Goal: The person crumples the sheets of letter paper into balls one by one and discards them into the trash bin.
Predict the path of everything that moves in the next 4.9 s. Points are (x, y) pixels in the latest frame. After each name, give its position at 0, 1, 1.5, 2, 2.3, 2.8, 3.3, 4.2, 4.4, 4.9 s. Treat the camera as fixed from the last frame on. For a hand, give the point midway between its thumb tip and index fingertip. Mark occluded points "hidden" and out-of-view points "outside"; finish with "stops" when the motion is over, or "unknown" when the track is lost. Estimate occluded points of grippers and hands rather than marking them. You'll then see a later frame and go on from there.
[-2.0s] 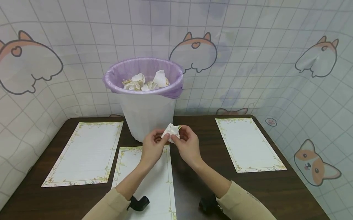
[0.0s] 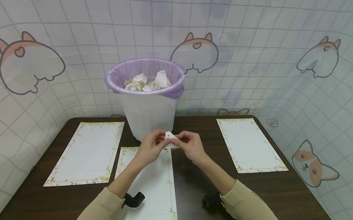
crumpled white paper ball: (170, 140) (172, 133) (177, 130) (180, 124) (182, 118) (187, 103) (180, 73) (153, 64) (146, 75) hidden
left hand: (171, 137) (168, 130) (141, 114) (113, 92) (112, 83) (115, 83) stops
right hand: (172, 139) (172, 132) (175, 127) (178, 122) (180, 116) (185, 101) (177, 72) (154, 65) (153, 63) (164, 67)

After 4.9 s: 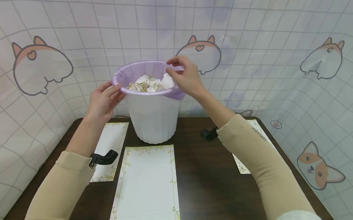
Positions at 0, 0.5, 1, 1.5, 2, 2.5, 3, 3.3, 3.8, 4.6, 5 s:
floral-bordered letter paper sheet: (147, 184) (147, 184) (147, 184) (148, 183) (153, 184) (159, 184) (165, 183) (169, 182) (174, 179) (183, 172) (182, 173)
left hand: (120, 84) (120, 98) (139, 141) (147, 170) (155, 177) (161, 178) (165, 176) (167, 175) (169, 175) (157, 163) (157, 161)
right hand: (168, 69) (186, 88) (186, 119) (180, 143) (179, 149) (181, 154) (182, 154) (183, 153) (184, 157) (195, 151) (195, 148)

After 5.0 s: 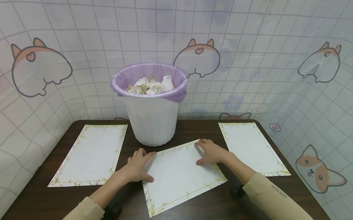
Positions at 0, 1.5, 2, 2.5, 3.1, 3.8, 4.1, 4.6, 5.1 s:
floral-bordered letter paper sheet: (181, 176) (180, 165) (179, 160) (179, 156) (180, 156) (177, 162) (178, 163) (177, 164) (175, 161)
left hand: (156, 164) (147, 153) (146, 153) (146, 152) (148, 151) (153, 152) (154, 152) (154, 152) (148, 146)
right hand: (195, 151) (205, 144) (209, 140) (211, 140) (209, 149) (198, 154) (192, 157) (186, 151) (190, 150)

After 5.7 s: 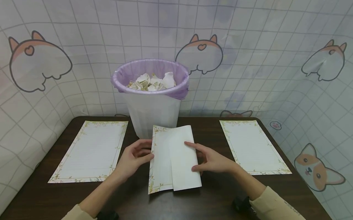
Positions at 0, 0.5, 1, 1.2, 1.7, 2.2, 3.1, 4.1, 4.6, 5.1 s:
left hand: (155, 147) (161, 147) (162, 144) (163, 144) (167, 146) (168, 146) (168, 146) (169, 145) (173, 149) (174, 148)
right hand: (187, 154) (184, 152) (183, 151) (181, 151) (179, 153) (183, 145) (180, 153) (182, 152) (184, 148) (183, 146)

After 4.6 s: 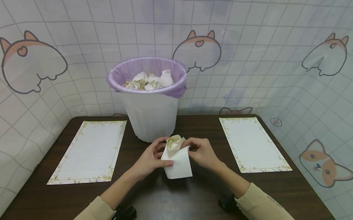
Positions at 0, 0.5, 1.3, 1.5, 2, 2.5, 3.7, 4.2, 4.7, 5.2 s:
floral-bordered letter paper sheet: (176, 158) (174, 155) (171, 151) (171, 149) (172, 146) (175, 140) (171, 137) (171, 139) (172, 139) (170, 136)
left hand: (172, 148) (173, 147) (167, 147) (166, 144) (165, 141) (166, 134) (166, 134) (166, 134) (168, 134) (163, 132)
right hand: (183, 147) (182, 145) (179, 138) (179, 141) (177, 147) (177, 143) (179, 133) (178, 138) stops

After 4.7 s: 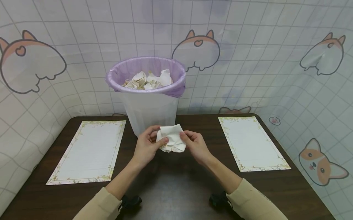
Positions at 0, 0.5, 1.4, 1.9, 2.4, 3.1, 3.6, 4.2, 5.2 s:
floral-bordered letter paper sheet: (172, 139) (169, 136) (168, 133) (168, 131) (167, 128) (167, 132) (167, 130) (171, 129) (171, 135)
right hand: (178, 134) (176, 136) (175, 136) (173, 135) (173, 136) (171, 143) (171, 135) (176, 132) (177, 133)

